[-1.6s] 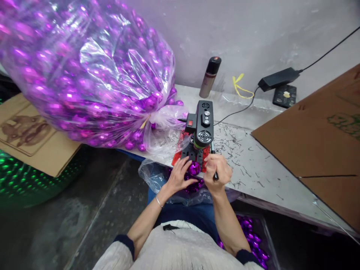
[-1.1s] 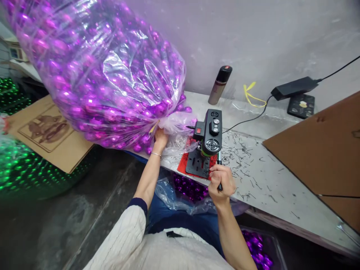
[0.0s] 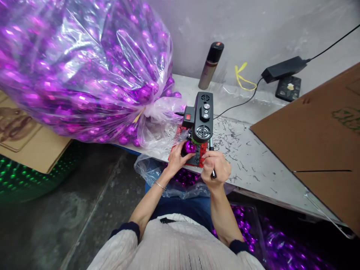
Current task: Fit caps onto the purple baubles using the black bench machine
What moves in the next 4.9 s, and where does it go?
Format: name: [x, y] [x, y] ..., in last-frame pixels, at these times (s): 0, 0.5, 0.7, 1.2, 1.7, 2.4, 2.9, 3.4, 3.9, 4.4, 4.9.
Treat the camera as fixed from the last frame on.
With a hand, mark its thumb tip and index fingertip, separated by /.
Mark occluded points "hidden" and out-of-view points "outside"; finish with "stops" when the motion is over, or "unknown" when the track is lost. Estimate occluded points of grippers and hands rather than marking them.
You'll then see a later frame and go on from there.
purple bauble: hidden hidden hidden hidden hidden hidden [173, 139] [173, 148] [172, 146] [176, 144] [183, 146]
left hand: [194, 154]/[188, 141] [195, 154]/[189, 141] [195, 154]/[188, 141] [195, 154]/[189, 141] [194, 156]/[189, 142] [178, 123]/[175, 121] [175, 141]/[171, 131] [180, 155]/[175, 144] [175, 147]/[170, 141] [179, 143]/[174, 137] [187, 149]/[180, 140]
right hand: [207, 159]/[202, 164] [206, 160]/[201, 165] [204, 164]/[199, 166] [204, 166]/[198, 167] [208, 160]/[203, 164] [206, 161]/[201, 166] [208, 160]/[202, 165] stops

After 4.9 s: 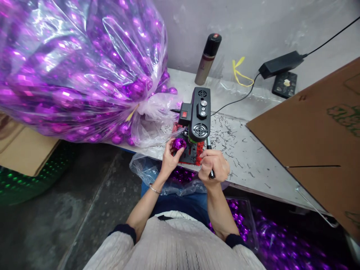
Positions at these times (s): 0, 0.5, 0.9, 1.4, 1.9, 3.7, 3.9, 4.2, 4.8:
purple bauble: [179, 144] [185, 145] [187, 146] [188, 147] [187, 147] hidden hidden hidden hidden
purple bauble: hidden hidden hidden hidden hidden hidden hidden [161, 137] [184, 147]
left hand: [183, 147]/[176, 138] [190, 151]/[182, 139] [191, 154]/[185, 140] stops
right hand: [205, 158]/[199, 162] [205, 159]/[199, 163] [205, 158]/[199, 163] [202, 164]/[196, 166] [201, 166]/[195, 166] [202, 160]/[197, 165] stops

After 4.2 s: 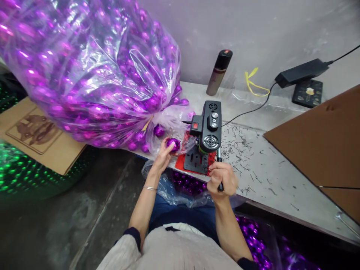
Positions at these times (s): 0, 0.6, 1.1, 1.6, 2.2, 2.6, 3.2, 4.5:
purple bauble: [173, 146] [195, 156] [198, 156] [199, 155] [198, 156] [196, 162] [194, 187] hidden
purple bauble: [159, 130] [159, 130] [159, 130] [159, 130] [159, 130] [159, 130] hidden [197, 153]
left hand: [172, 143]/[172, 138] [198, 163]/[192, 148] [202, 162]/[197, 147] [202, 164]/[197, 148] [202, 162]/[196, 148] [200, 169]/[195, 153] [165, 134]/[163, 126] [200, 161]/[194, 147]

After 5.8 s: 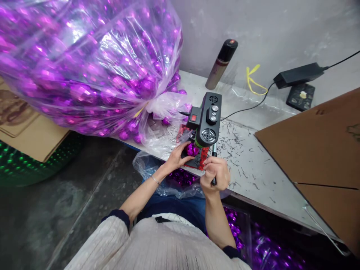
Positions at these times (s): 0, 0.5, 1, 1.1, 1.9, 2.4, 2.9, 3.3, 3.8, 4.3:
black machine lever handle: [214, 178] [208, 177] [205, 176] [210, 177] [211, 177] [217, 176] stops
purple bauble: [166, 121] [166, 121] [166, 121] [166, 121] [166, 121] [172, 145] [173, 155] [181, 153] [190, 149] [191, 149]
left hand: [194, 158]/[191, 142] [194, 158]/[190, 143] [194, 158]/[190, 143] [194, 158]/[191, 143] [172, 120]/[167, 117] [170, 141]/[173, 137] [177, 154]/[171, 144] [186, 156]/[179, 142] [193, 156]/[187, 143] [195, 156]/[189, 142]

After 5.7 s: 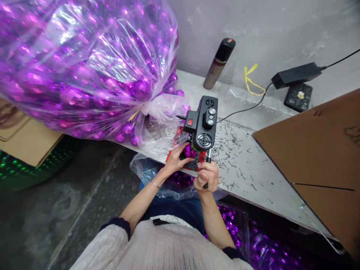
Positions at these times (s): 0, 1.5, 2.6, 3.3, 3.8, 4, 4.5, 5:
black machine lever handle: [206, 181] [210, 181] [214, 183] [206, 181] [205, 179] [200, 178] [213, 179] [211, 179]
purple bauble: hidden hidden [190, 152] [190, 152] [190, 150] [191, 151] [184, 173] hidden
left hand: [194, 159]/[189, 143] [161, 116]/[159, 112] [193, 159]/[189, 143] [193, 159]/[190, 145] [193, 159]/[190, 144] [193, 158]/[191, 143] [184, 183]/[183, 163] [156, 122]/[157, 118]
right hand: [202, 174]/[196, 173] [206, 168]/[199, 175] [209, 168]/[202, 173] [203, 174]/[196, 173] [203, 173]/[197, 173] [200, 172]/[194, 173] [209, 166]/[201, 172] [206, 167]/[199, 172]

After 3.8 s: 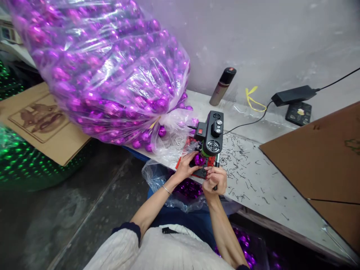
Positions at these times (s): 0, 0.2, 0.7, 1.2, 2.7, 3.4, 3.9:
black machine lever handle: [215, 184] [210, 183] [223, 181] [220, 182] [226, 183] [216, 185] [214, 184]
purple bauble: [199, 159] [200, 159] [194, 181] hidden hidden hidden hidden
purple bauble: [162, 131] [162, 131] [162, 131] hidden [200, 161] stops
left hand: [202, 167]/[199, 153] [202, 166]/[199, 152] [193, 191]/[192, 171] [168, 132]/[169, 129] [201, 168]/[197, 154] stops
right hand: [213, 177]/[206, 178] [210, 176]/[204, 178] [218, 169]/[211, 175] [216, 170]/[209, 175] [220, 169]/[213, 174] [213, 177]/[207, 177] [211, 177]/[205, 178]

